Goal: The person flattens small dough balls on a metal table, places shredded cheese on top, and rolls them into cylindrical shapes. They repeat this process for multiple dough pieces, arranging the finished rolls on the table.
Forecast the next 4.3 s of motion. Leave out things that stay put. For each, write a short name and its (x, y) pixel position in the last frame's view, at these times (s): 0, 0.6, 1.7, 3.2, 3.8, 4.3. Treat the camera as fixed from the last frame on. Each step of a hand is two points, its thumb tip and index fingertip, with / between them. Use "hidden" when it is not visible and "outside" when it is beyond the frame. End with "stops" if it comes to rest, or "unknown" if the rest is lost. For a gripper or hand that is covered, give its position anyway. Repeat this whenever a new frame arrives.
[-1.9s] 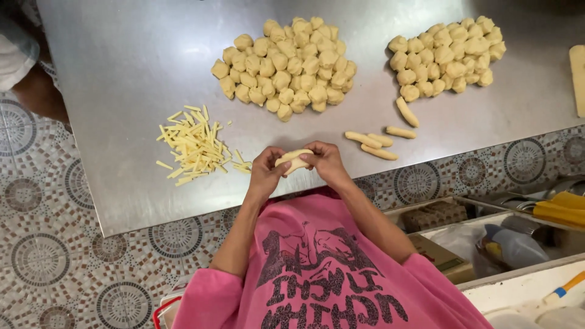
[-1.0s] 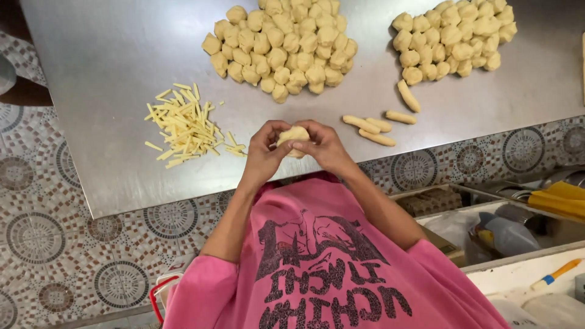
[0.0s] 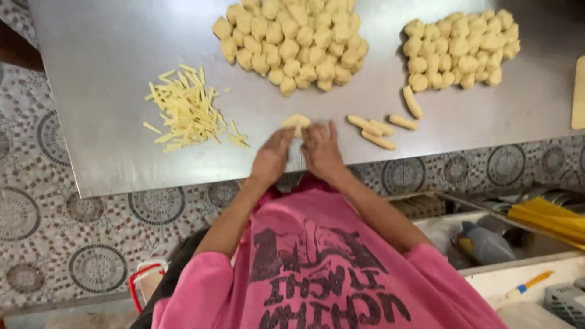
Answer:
pale dough piece: (295, 125) (296, 123) (297, 125) (279, 127) (360, 111) (374, 98)
pale dough piece: (229, 49) (229, 49) (229, 49) (229, 49) (290, 117) (285, 116)
left hand: (287, 145)/(293, 128) (204, 85)/(202, 85) (295, 127)/(294, 113) (224, 97)/(219, 81) (298, 124)/(295, 112) (277, 130)/(281, 108)
right hand: (301, 151)/(302, 129) (278, 151)/(290, 131) (298, 126)/(299, 115) (253, 153)/(256, 109) (358, 120)/(366, 105) (285, 135)/(287, 108)

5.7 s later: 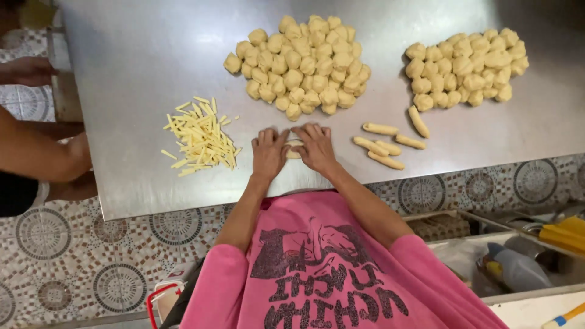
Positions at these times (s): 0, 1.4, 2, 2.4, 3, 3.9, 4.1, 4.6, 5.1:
pale dough piece: (294, 148) (278, 129) (310, 175) (366, 141) (398, 144) stops
pale dough piece: (253, 90) (253, 90) (249, 80) (294, 144) (289, 154) (290, 158) (288, 160) (291, 160) (282, 161)
left hand: (288, 147)/(288, 133) (229, 195)/(229, 184) (259, 85)/(240, 70) (297, 147)/(295, 134) (277, 172)/(281, 149) (230, 129)/(234, 118) (223, 118)/(222, 118) (285, 157)/(283, 155) (270, 157)/(271, 144)
right hand: (293, 149)/(291, 133) (228, 131)/(240, 93) (307, 182)/(312, 171) (363, 145)/(370, 123) (287, 172)/(287, 144) (268, 192)/(279, 169) (276, 188)/(285, 171) (309, 173)/(310, 162) (287, 159)/(283, 142)

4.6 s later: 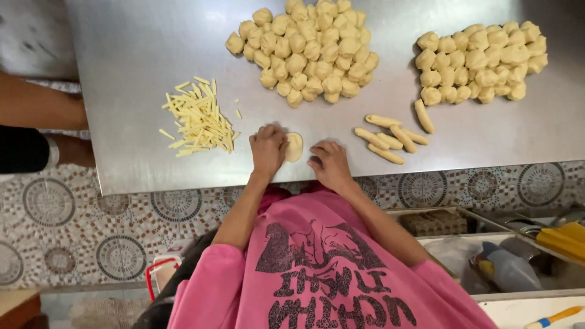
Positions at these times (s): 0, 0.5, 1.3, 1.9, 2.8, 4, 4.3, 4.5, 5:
pale dough piece: (292, 146) (282, 147) (289, 145) (287, 149) (283, 169) (382, 145) (363, 146) stops
pale dough piece: (268, 79) (268, 79) (268, 79) (268, 79) (268, 79) (288, 125) (287, 141) (285, 139) (285, 137)
left hand: (286, 143)/(284, 141) (271, 142)/(272, 129) (289, 146)/(284, 130) (281, 153)/(278, 141) (270, 172)/(265, 153) (289, 132)/(280, 105) (279, 147)/(265, 133) (281, 142)/(278, 137) (271, 156)/(276, 130)
right hand: (309, 161)/(311, 150) (287, 146)/(285, 128) (298, 143)/(297, 129) (290, 152)/(287, 140) (286, 193)/(286, 164) (330, 144)/(339, 123) (296, 138)/(298, 134) (289, 143)/(291, 135) (290, 155)/(289, 129)

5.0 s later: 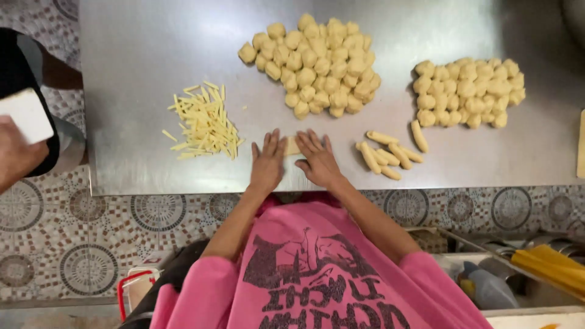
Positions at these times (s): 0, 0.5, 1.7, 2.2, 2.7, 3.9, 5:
pale dough piece: (292, 145) (293, 149) (295, 149) (293, 151) (293, 158) (280, 177) (382, 153)
pale dough piece: (247, 53) (247, 53) (247, 53) (247, 53) (247, 53) (247, 53) (292, 161)
left hand: (277, 163)/(284, 138) (290, 184)/(292, 163) (288, 149)/(286, 132) (288, 152)/(287, 141) (285, 165)/(283, 155) (242, 66)/(236, 40) (284, 163)/(278, 153)
right hand: (296, 164)/(296, 138) (295, 189)/(295, 163) (293, 148)/(293, 139) (291, 152)/(293, 142) (294, 165)/(294, 153) (277, 180)/(276, 173) (296, 161)/(299, 154)

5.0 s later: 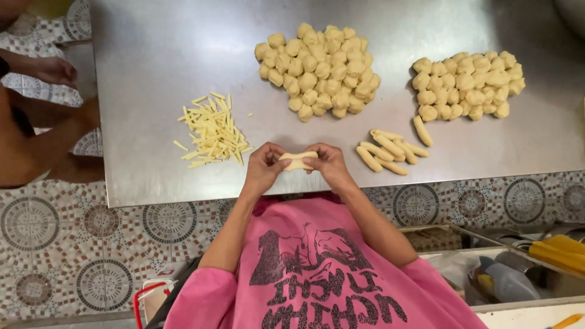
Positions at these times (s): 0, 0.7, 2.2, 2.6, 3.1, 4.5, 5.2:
pale dough piece: (298, 161) (295, 152) (291, 158) (292, 159) (292, 172) (397, 142) (386, 143)
pale dough piece: (276, 78) (276, 78) (276, 78) (276, 78) (276, 78) (301, 64) (276, 157)
left hand: (291, 161)/(284, 153) (279, 161)/(284, 141) (291, 163)/(289, 160) (289, 158)/(290, 145) (285, 175)/(286, 162) (311, 73)/(312, 63) (278, 161)/(274, 154)
right hand: (302, 159)/(304, 153) (304, 164)/(306, 145) (294, 162)/(298, 158) (291, 160)/(293, 151) (291, 177)/(291, 165) (391, 148)/(407, 128) (276, 164)/(279, 151)

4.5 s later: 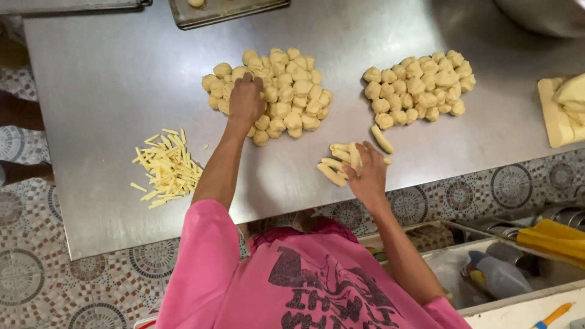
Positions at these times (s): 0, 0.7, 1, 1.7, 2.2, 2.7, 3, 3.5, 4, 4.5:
pale dough piece: (250, 91) (228, 191) (248, 191) (247, 189) (247, 186) (252, 190) (251, 190) (256, 190) (251, 192) (252, 193)
left hand: (259, 100)/(259, 90) (225, 197)/(221, 191) (231, 195)/(230, 192) (230, 200)/(228, 185) (235, 209)/(239, 191) (243, 228)/(241, 213) (197, 195)/(190, 197) (248, 190)/(246, 189) (242, 192)/(237, 184) (243, 200)/(240, 188)
right hand: (344, 167)/(357, 145) (221, 202)/(223, 188) (251, 191)/(253, 183) (254, 202)/(252, 186) (254, 205)/(250, 188) (252, 226)/(252, 204) (239, 224)/(244, 203) (262, 197)/(263, 186) (250, 188)/(253, 186) (249, 198)/(250, 188)

